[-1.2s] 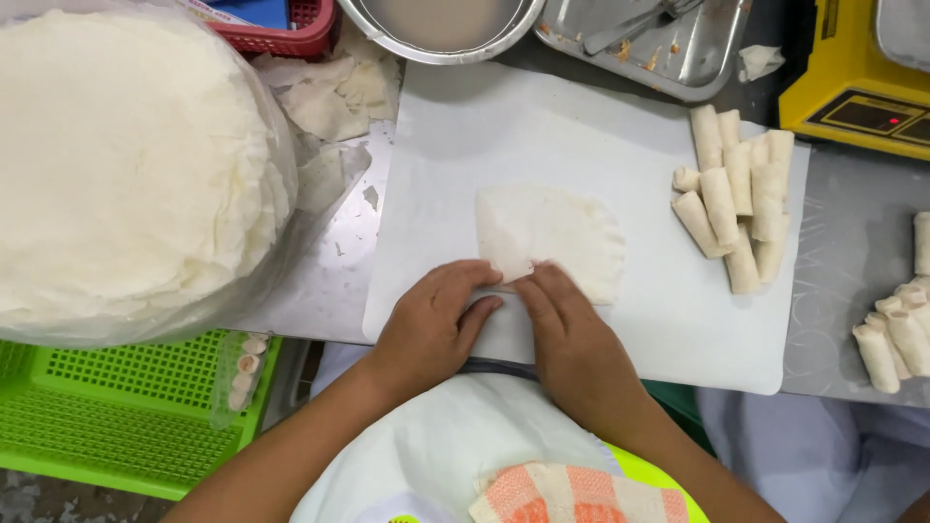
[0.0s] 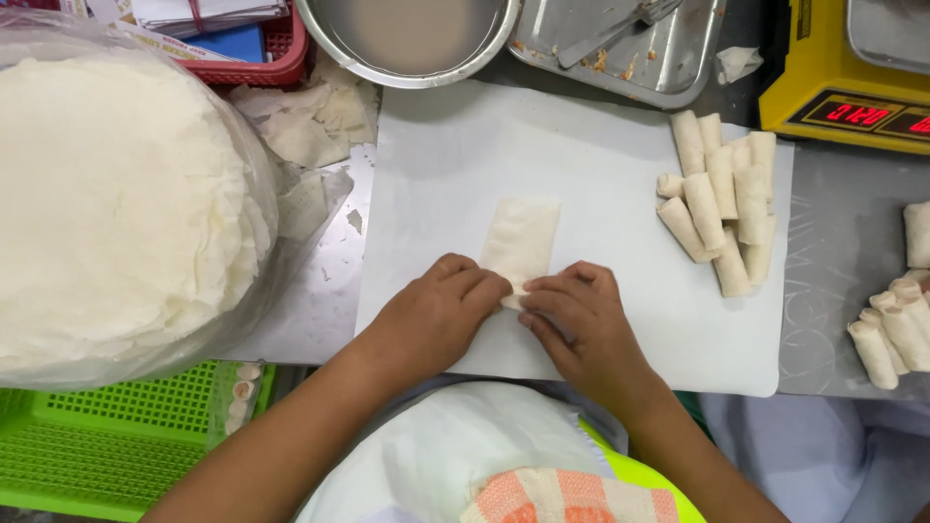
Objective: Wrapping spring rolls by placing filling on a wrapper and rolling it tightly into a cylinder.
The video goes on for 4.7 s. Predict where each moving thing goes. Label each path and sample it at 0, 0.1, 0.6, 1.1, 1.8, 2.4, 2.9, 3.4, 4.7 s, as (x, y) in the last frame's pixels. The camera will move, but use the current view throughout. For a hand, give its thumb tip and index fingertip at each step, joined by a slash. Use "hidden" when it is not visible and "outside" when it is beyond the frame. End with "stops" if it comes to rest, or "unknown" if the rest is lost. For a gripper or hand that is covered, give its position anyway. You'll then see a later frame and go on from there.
spring roll wrapper with filling: (520, 254) (521, 251) (524, 240) (521, 259) (509, 286) (512, 288) (520, 274) stops
left hand: (494, 305)/(498, 298) (502, 291)/(500, 286) (504, 259)/(507, 254) (496, 284)/(507, 274) (484, 311)/(500, 302) (479, 316)/(494, 307) (493, 302)/(495, 290) (496, 273)/(490, 272) (498, 262)/(506, 264)
right hand: (524, 317)/(523, 302) (529, 301)/(530, 294) (550, 245)/(548, 217) (547, 150)/(520, 127) (590, 268)/(508, 248) (602, 285)/(534, 242) (519, 311)/(526, 294) (534, 277)/(537, 287) (523, 294)/(526, 256)

